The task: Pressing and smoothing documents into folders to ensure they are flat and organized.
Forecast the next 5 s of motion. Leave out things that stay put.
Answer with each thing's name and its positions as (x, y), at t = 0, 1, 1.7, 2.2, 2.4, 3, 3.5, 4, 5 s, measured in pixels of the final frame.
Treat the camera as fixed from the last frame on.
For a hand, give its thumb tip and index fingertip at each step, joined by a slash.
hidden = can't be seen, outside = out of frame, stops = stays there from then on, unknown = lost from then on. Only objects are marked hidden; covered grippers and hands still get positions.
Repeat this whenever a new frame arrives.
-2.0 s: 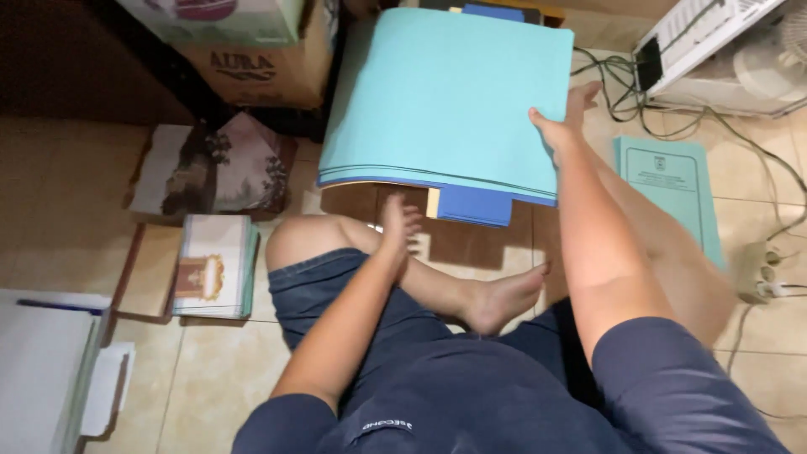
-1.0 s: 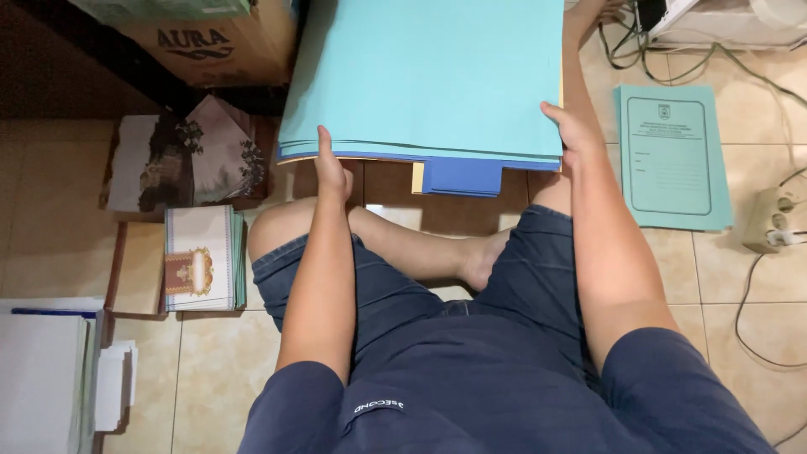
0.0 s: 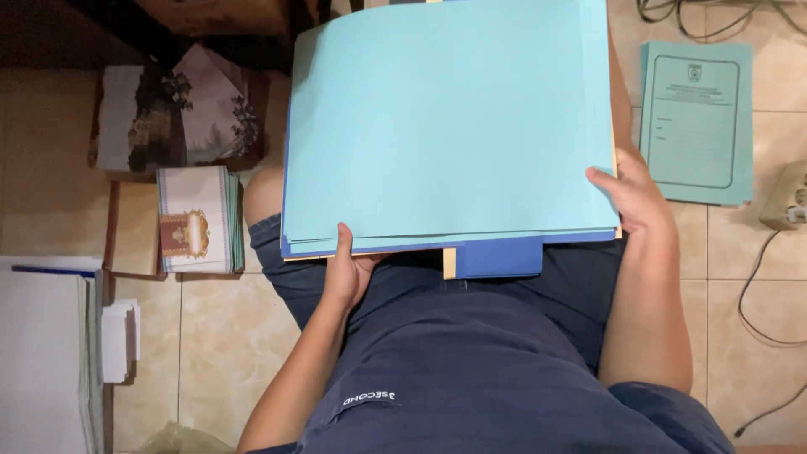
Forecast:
teal folder with printed cover: (695, 122) (695, 122) (695, 122) (695, 122) (705, 121) (746, 101) (805, 96) (683, 140) (685, 138)
left hand: (338, 228)/(362, 216) (438, 119)/(432, 84) stops
right hand: (593, 175)/(591, 158) (524, 125)/(559, 89) (531, 93)/(566, 56) (623, 161)/(623, 150) (644, 164)/(659, 163) (769, 123)/(764, 127) outside (643, 187)/(648, 189) (638, 184)/(644, 180)

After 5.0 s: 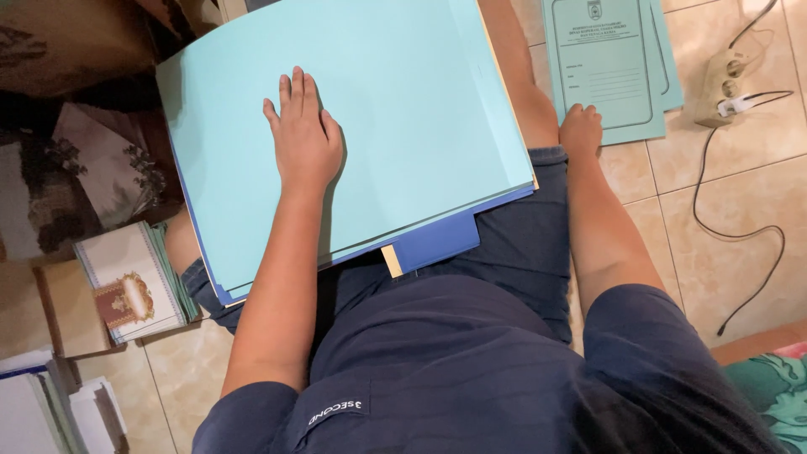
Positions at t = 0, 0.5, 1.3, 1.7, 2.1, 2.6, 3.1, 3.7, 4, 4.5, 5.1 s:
teal folder with printed cover: (603, 63) (609, 63) (374, 91) (392, 99) (392, 103) (392, 105) (391, 105) (363, 105) (325, 133) (342, 129) (345, 128)
left hand: (322, 115)/(305, 79) (320, 120)/(303, 82) (327, 114)/(314, 82) (337, 118)/(324, 87) (340, 122)/(326, 89) (339, 123)/(323, 89) (337, 122)/(321, 89) (323, 127)/(315, 89) (224, 109)/(244, 87) (323, 159)/(311, 121) (322, 87)/(306, 53)
right hand: (571, 121)/(576, 116) (618, 100)/(617, 101) (401, 181)/(403, 150) (487, 148)/(511, 125) (475, 158)/(501, 133) (487, 152)/(491, 125) (484, 154)/(479, 126) (395, 102)/(396, 84) (342, 181)/(329, 133) (342, 187)/(328, 123) (393, 119)/(398, 79)

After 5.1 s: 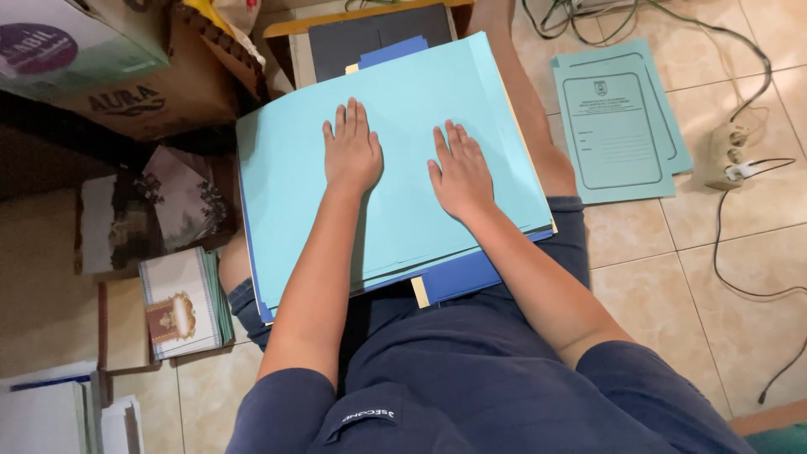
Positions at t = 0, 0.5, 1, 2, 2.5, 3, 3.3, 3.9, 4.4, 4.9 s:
left hand: (372, 136)/(360, 110) (389, 161)/(371, 133) (385, 154)/(368, 127) (383, 157)/(369, 129) (378, 132)/(360, 107) (378, 124)/(362, 98) (367, 103)/(350, 78) (382, 144)/(366, 117) (377, 136)/(359, 110) (377, 137)/(359, 111)
right hand: (432, 162)/(437, 130) (430, 160)/(436, 129) (431, 161)/(437, 130) (430, 158)/(437, 128) (431, 159)/(437, 127) (430, 160)/(437, 128) (433, 159)/(439, 128) (430, 159)/(437, 128) (442, 164)/(449, 132) (495, 197)/(503, 165)

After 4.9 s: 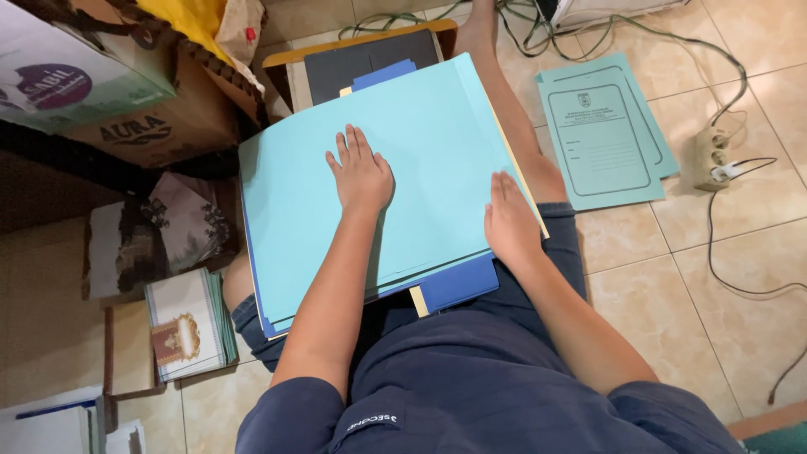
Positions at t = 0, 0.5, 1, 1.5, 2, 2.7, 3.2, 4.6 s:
left hand: (376, 156)/(358, 133) (374, 155)/(357, 133) (373, 156)/(356, 134) (377, 158)/(358, 134) (396, 157)/(360, 135) (391, 160)/(357, 134) (391, 159)/(358, 133) (384, 157)/(356, 137)
right hand: (491, 207)/(496, 176) (490, 199)/(508, 171) (478, 198)/(500, 165) (518, 191)/(517, 166) (459, 173)/(467, 143) (451, 159)/(464, 126) (436, 103)/(450, 71) (450, 167)/(466, 135)

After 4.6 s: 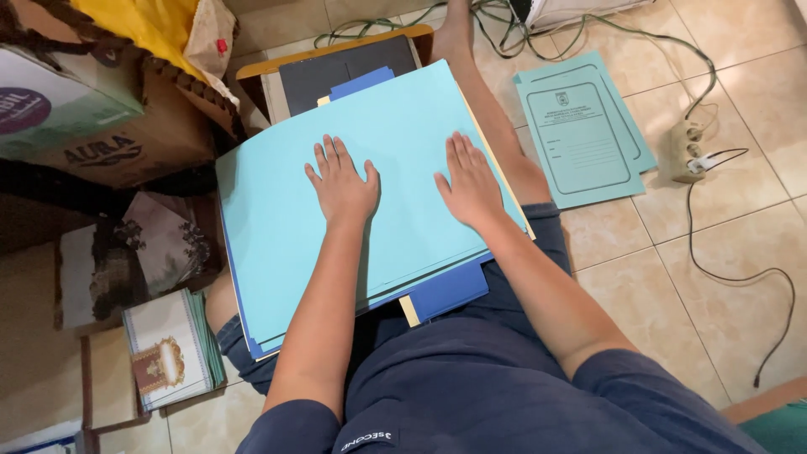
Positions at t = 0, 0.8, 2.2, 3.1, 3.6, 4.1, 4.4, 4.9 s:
left hand: (367, 163)/(338, 144) (369, 163)/(339, 143) (397, 223)/(374, 194) (380, 196)/(363, 170) (355, 151)/(336, 129) (325, 176)/(321, 148) stops
right hand: (435, 171)/(448, 138) (420, 144)/(437, 115) (422, 152)/(441, 120) (421, 152)/(440, 121) (423, 152)/(443, 120) (369, 223)/(355, 186) (341, 165)/(323, 138) (353, 186)/(333, 161)

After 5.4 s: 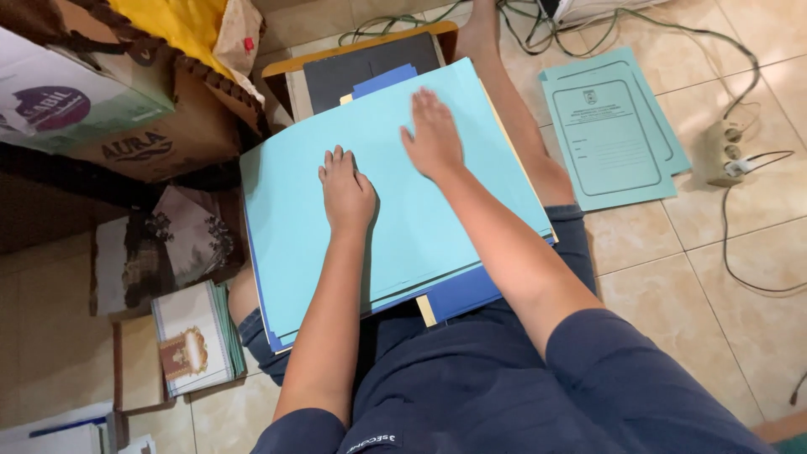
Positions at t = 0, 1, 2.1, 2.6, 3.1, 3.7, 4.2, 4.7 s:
left hand: (355, 175)/(351, 156) (401, 229)/(387, 199) (372, 159)/(355, 136) (358, 164)/(350, 141) (330, 176)/(323, 147) (353, 163)/(339, 142) (358, 132)/(343, 112) unknown
right hand: (404, 132)/(415, 98) (443, 139)/(461, 110) (442, 139)/(462, 109) (437, 148)/(458, 115) (357, 162)/(346, 132) (447, 154)/(465, 120) (448, 155)/(465, 122) unknown

